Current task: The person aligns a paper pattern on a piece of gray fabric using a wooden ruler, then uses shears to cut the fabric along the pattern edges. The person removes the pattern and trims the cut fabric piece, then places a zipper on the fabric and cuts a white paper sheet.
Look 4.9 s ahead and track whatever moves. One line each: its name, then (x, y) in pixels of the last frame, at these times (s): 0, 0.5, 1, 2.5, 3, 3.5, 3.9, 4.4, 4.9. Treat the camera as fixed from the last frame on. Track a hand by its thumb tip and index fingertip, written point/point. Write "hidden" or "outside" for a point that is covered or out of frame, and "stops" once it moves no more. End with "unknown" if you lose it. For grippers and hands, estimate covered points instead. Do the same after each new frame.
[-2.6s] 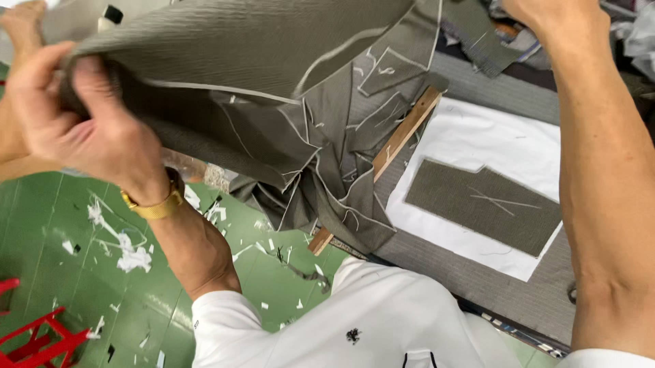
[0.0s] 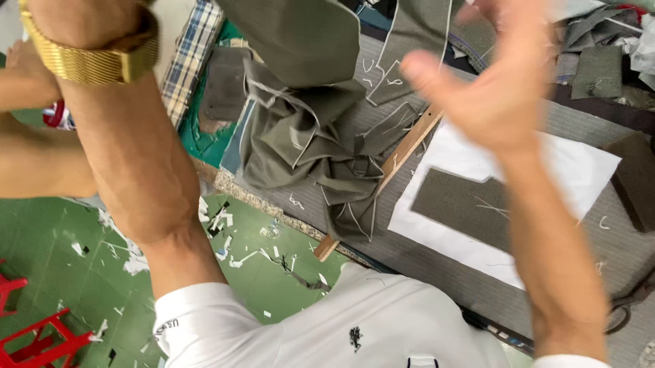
large gray fabric panel: hidden (519, 98) (448, 81) (286, 107) (311, 127) stops
white fabric sheet: (491, 189) (491, 189) (491, 189) (491, 189) (522, 201) (523, 219) (522, 218) (523, 220) (516, 216)

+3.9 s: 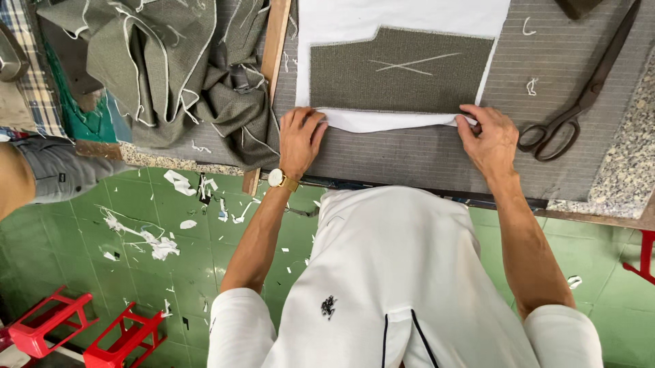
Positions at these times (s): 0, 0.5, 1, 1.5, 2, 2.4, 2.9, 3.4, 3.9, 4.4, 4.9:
wooden ruler: (269, 72) (269, 72) (269, 72) (269, 72) (269, 61) (276, 64) (379, 110) (379, 107) (379, 105) (275, 91) (281, 89)
white fabric sheet: (399, 61) (399, 64) (398, 62) (398, 59) (404, 37) (409, 34) (416, 41) (412, 55) (412, 54) (409, 54) (406, 49)
left hand: (326, 125)/(324, 115) (321, 124)/(320, 122) (320, 112)/(314, 114) (316, 105)/(308, 104) (277, 95)/(261, 87) (275, 89)/(264, 87) (372, 159)/(357, 140) (373, 155)/(359, 136) (373, 155)/(358, 137) (293, 115)/(262, 98) (377, 135)/(372, 115)
right hand: (459, 117)/(461, 110) (453, 130)/(454, 128) (457, 122)/(460, 115) (457, 115)/(464, 105) (458, 117)/(467, 104) (456, 117)/(465, 105) (459, 116)/(467, 104) (459, 116)/(467, 103) (460, 116)/(467, 105) (471, 142)/(460, 141) (535, 145)/(549, 130)

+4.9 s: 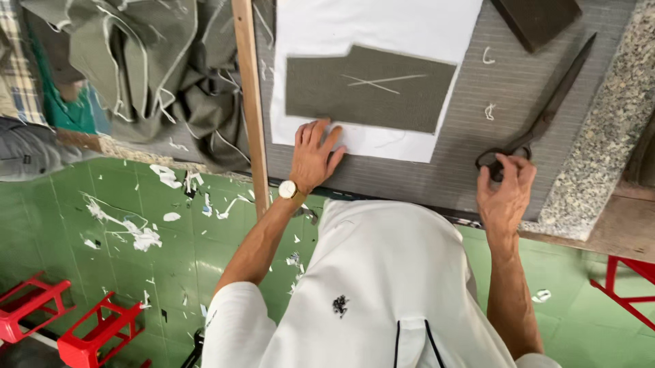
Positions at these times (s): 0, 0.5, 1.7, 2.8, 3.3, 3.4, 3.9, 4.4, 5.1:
large dark shears: (538, 125) (554, 140) (529, 123) (531, 120) (539, 100) (539, 93) (532, 81) (527, 73) (498, 65)
left hand: (344, 148)/(341, 128) (361, 124)/(358, 108) (369, 48)/(380, 43) (372, 44)/(376, 47) (412, 136)/(411, 101) (425, 141)/(425, 100) (399, 137)/(391, 113) (394, 133)/(391, 114) (391, 132)/(389, 114)
right hand: (486, 169)/(497, 156) (526, 191)/(553, 168) (555, 152)/(544, 134) (562, 151)/(546, 133) (577, 118)/(566, 108) (578, 112)/(567, 99) (564, 100)/(557, 84) (560, 96)/(553, 74) (523, 79)/(524, 61)

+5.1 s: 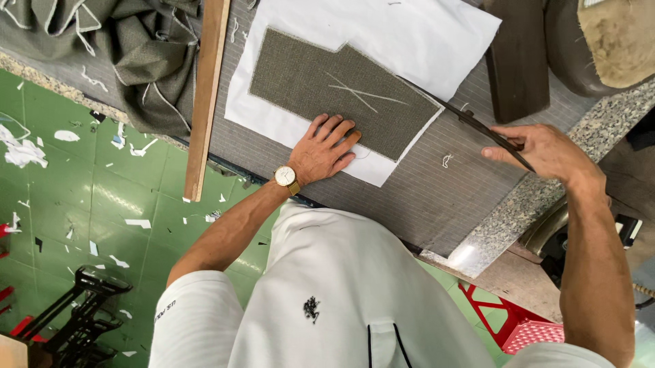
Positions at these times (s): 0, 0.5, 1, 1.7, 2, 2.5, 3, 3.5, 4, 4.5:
large dark shears: (467, 119) (450, 106) (434, 93) (420, 85) (427, 71) (435, 15) (435, 7) (421, 53) (388, 67) (362, 55)
right hand: (485, 153)/(489, 128) (463, 138)/(467, 118) (447, 122)/(446, 111) (433, 116)/(429, 108) (453, 99)/(447, 87) (472, 34)/(468, 1) (475, 22)/outside (445, 81)/(451, 59) (400, 101)/(417, 76) (370, 94)/(390, 73)

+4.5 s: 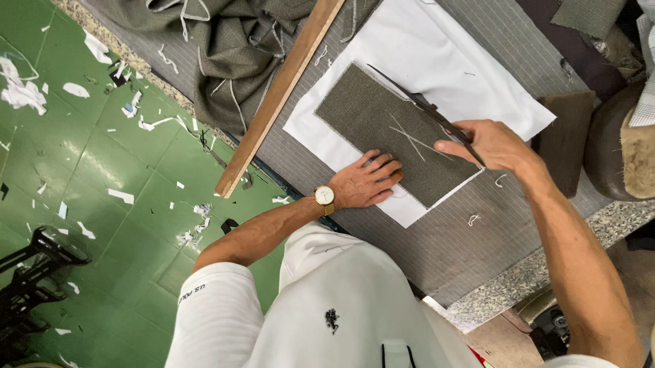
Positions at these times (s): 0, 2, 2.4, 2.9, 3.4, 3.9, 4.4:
wooden ruler: (280, 90) (280, 90) (288, 69) (241, 11) (260, 50) stops
large dark shears: (430, 109) (462, 249) (408, 211) (311, 199) (265, 200) (267, 176) (265, 163)
white fabric sheet: (416, 110) (416, 110) (416, 110) (416, 110) (416, 110) (387, 151) (384, 150)
crumpled gray fabric piece: (233, 70) (233, 70) (233, 70) (217, 26) (225, 43) stops
left hand: (394, 193)/(401, 175) (448, 24)/outside (301, 131)/(301, 107) (279, 48)/(289, 30) (300, 39)/(313, 22) (281, 126)/(278, 132) (286, 122)/(283, 128)
right hand: (432, 146)/(447, 130) (436, 281)/(445, 264) (397, 248)/(400, 228) (289, 228)/(300, 211) (249, 230)/(254, 213) (245, 199)/(253, 188) (242, 181)/(248, 174)

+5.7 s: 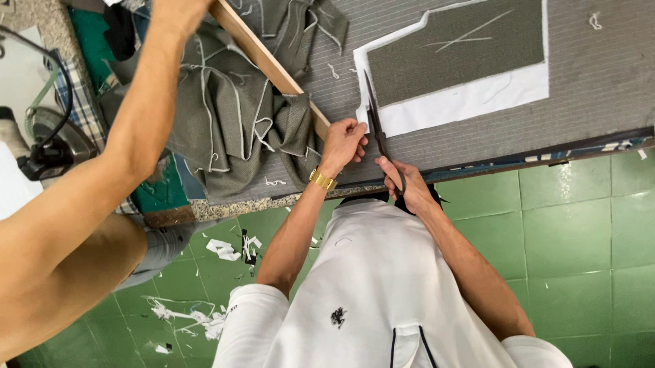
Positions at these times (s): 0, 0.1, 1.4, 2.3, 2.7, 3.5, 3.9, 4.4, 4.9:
large dark shears: (380, 135) (379, 138) (377, 115) outside outside outside outside outside outside
gray fabric piece with chalk X: (457, 51) (457, 51) (457, 51) (457, 51) (457, 51) (455, 46) outside hidden hidden
white fabric sheet: (457, 67) (457, 68) (456, 67) (452, 68) (455, 66) (464, 87) (444, 31) outside outside
left hand: (366, 127)/(367, 134) (369, 131)/(370, 138) (367, 138)/(369, 144) (393, 95)/(368, 101) (392, 98)/(380, 108) (397, 76)/(407, 84) (388, 63)/(364, 71) (399, 10)/(398, 20) (337, 37)/(305, 30)
right hand: (380, 157)/(379, 168) (383, 158)/(376, 170) (374, 137)/(374, 146) (612, 16)/outside (630, 27)/(625, 1) (530, 40)/(529, 55) (519, 19)/outside outside outside

